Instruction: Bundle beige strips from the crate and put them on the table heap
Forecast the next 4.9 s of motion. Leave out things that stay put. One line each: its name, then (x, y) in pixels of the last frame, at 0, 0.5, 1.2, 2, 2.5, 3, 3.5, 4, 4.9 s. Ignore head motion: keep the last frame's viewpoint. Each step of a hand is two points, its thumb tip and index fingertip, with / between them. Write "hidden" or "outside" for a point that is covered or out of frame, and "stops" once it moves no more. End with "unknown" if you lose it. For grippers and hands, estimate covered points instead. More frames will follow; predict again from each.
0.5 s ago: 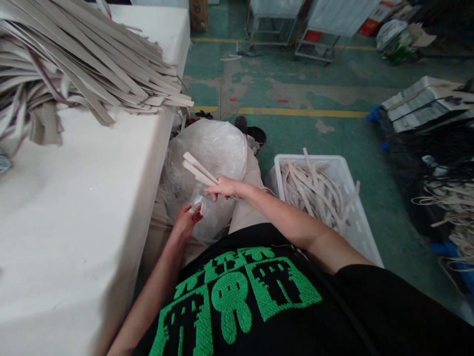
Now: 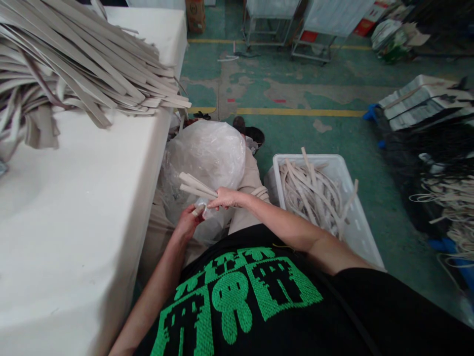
bunch of beige strips: (205, 191) (213, 177) (215, 196) (214, 179) (218, 189) (223, 185) (217, 193) (214, 200) (211, 197)
clear plastic sleeve: (204, 209) (205, 194) (191, 204) (211, 201) (193, 202) (191, 200) (188, 201) (189, 202) (194, 203)
single beige strip: hidden hidden hidden hidden (212, 195) (212, 192) (207, 203) stops
left hand: (205, 206)/(205, 206) (205, 207)/(202, 206) (190, 197)/(190, 200) (217, 209)/(218, 212) (198, 198)/(198, 202) (194, 198)/(195, 198) (190, 196)/(191, 200) (190, 196)/(192, 199) (201, 199)/(203, 202)
right hand: (207, 208)/(213, 207) (210, 192)/(216, 196) (215, 208)/(217, 213) (212, 197)/(215, 197) (218, 199)/(221, 208) (219, 199)/(224, 207) (216, 211)/(222, 214) (216, 214)/(220, 216) (214, 210)/(218, 212)

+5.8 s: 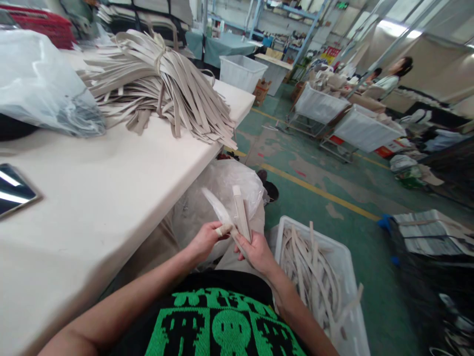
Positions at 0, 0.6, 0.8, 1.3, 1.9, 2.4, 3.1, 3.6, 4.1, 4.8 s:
bunch of beige strips: (243, 217) (248, 224) (253, 218) (245, 223) (245, 213) (244, 224) (268, 223) (269, 214) (286, 204) (397, 216)
clear plastic sleeve: (215, 205) (218, 205) (224, 210) (215, 206) (225, 209) (240, 251) (213, 259) (234, 270) (231, 258) (264, 233)
single beige strip: (230, 227) (233, 231) (235, 224) (230, 229) (227, 213) (241, 250) (221, 271) (240, 273) (238, 251) (285, 225)
left hand: (232, 223)/(234, 230) (234, 218)/(237, 225) (239, 225)/(241, 241) (230, 216)/(234, 223) (235, 224)/(240, 234) (242, 239)/(249, 251) (213, 211)/(217, 211) (243, 257)/(241, 269) (251, 243)/(247, 249) (237, 239)/(235, 231)
right hand: (237, 234)/(235, 241) (239, 237)/(239, 248) (241, 236)/(240, 246) (237, 239)/(237, 248) (236, 231)/(236, 242) (234, 230)/(230, 226) (251, 235)/(247, 244) (255, 223)/(251, 229) (263, 216)/(263, 209) (365, 217)/(349, 219)

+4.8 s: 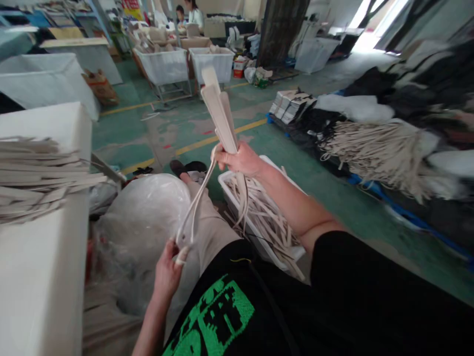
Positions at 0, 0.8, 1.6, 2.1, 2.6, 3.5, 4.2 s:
bunch of beige strips: (226, 133) (296, 162) (350, 72) (214, 133) (188, 194) (164, 226) (157, 223)
left hand: (185, 246)/(183, 239) (194, 265)/(191, 255) (194, 269)/(194, 263) (187, 266)/(188, 264) (181, 262)/(176, 260) (155, 265)/(141, 250) (142, 264)/(134, 263)
right hand: (211, 153)/(216, 158) (296, 165)/(295, 167) (351, 70)/(342, 67) (202, 154)/(201, 156) (182, 214)/(182, 217) (158, 248)/(167, 251) (163, 245)/(152, 250)

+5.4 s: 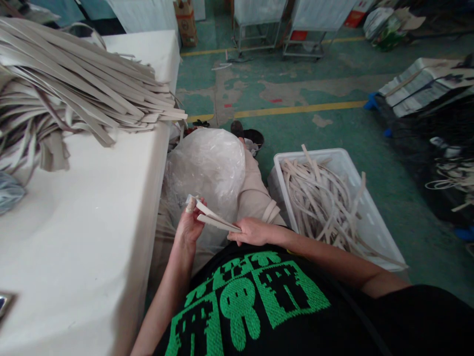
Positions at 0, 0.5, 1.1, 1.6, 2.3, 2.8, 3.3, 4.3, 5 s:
bunch of beige strips: (222, 222) (222, 222) (222, 218) (243, 204) (235, 176) (237, 182) (224, 179) (235, 175) (279, 181)
clear plastic sleeve: (192, 201) (190, 202) (196, 201) (170, 199) (201, 168) (189, 169) (205, 176) (208, 195) (225, 211)
single beige strip: (210, 213) (209, 212) (211, 211) (211, 207) (216, 185) (206, 181) (201, 178) (216, 200) (240, 218)
left hand: (194, 196)/(196, 200) (189, 197)/(194, 201) (207, 202)/(205, 205) (189, 198)/(190, 198) (208, 178)/(209, 177) (206, 177)/(204, 173) (215, 184)/(213, 181) (210, 194)/(209, 191) (201, 200)/(214, 197)
right hand: (228, 239)/(235, 243) (228, 237)/(238, 244) (225, 234)/(235, 242) (241, 215)/(242, 223) (233, 195)/(237, 204) (233, 192)/(239, 200) (226, 192)/(232, 201) (226, 185)/(219, 189) (272, 211)/(263, 218)

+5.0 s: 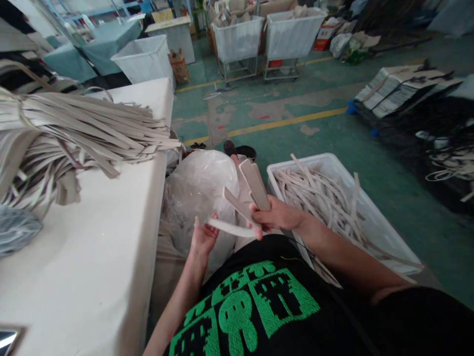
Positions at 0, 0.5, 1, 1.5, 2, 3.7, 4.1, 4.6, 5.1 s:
bunch of beige strips: (257, 191) (239, 183) (230, 184) (245, 175) (414, 88) (412, 241) (382, 187) (237, 190) (236, 200)
clear plastic sleeve: (222, 225) (224, 238) (233, 241) (229, 231) (314, 166) hidden hidden hidden hidden
single beige strip: (233, 229) (237, 253) (239, 239) (232, 217) (322, 152) hidden hidden hidden hidden
left hand: (199, 217)/(211, 213) (218, 217)/(223, 217) (226, 214)/(229, 211) (231, 221)/(233, 224) (228, 225)/(227, 220) (228, 244)/(228, 239) (226, 240)/(225, 236) (218, 230)/(218, 226) (219, 234)/(218, 237)
right hand: (251, 218)/(250, 226) (230, 202)/(231, 206) (218, 202)/(223, 203) (229, 194)/(236, 198) (345, 125)/(340, 131) (419, 249)/(415, 251) (374, 196)/(370, 205) (226, 199)/(228, 208) (232, 208)/(232, 213)

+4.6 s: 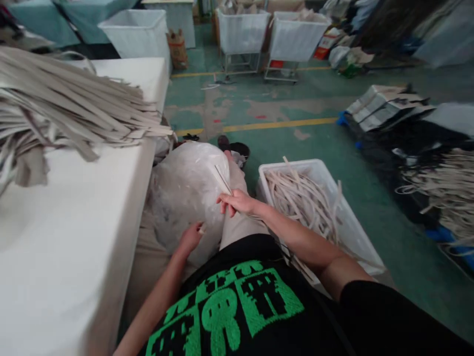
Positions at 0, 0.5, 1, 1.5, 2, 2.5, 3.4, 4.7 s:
bunch of beige strips: (227, 187) (225, 197) (208, 193) (188, 198) (182, 185) (194, 153) (194, 199) (202, 225)
clear plastic sleeve: hidden hidden (184, 218) (179, 214) (185, 209) (194, 196) (195, 222) (173, 217)
left hand: (204, 226)/(204, 222) (205, 230)/(203, 233) (178, 216)/(180, 224) (164, 211)/(168, 219) (196, 220)/(198, 218) (201, 226)/(204, 224) (195, 220)/(198, 223) (176, 212)/(179, 217)
right hand: (216, 196)/(216, 204) (220, 205)/(220, 210) (203, 205)/(202, 212) (184, 215)/(190, 219) (180, 198)/(184, 202) (191, 165)/(193, 172) (190, 211)/(198, 219) (205, 235)/(212, 244)

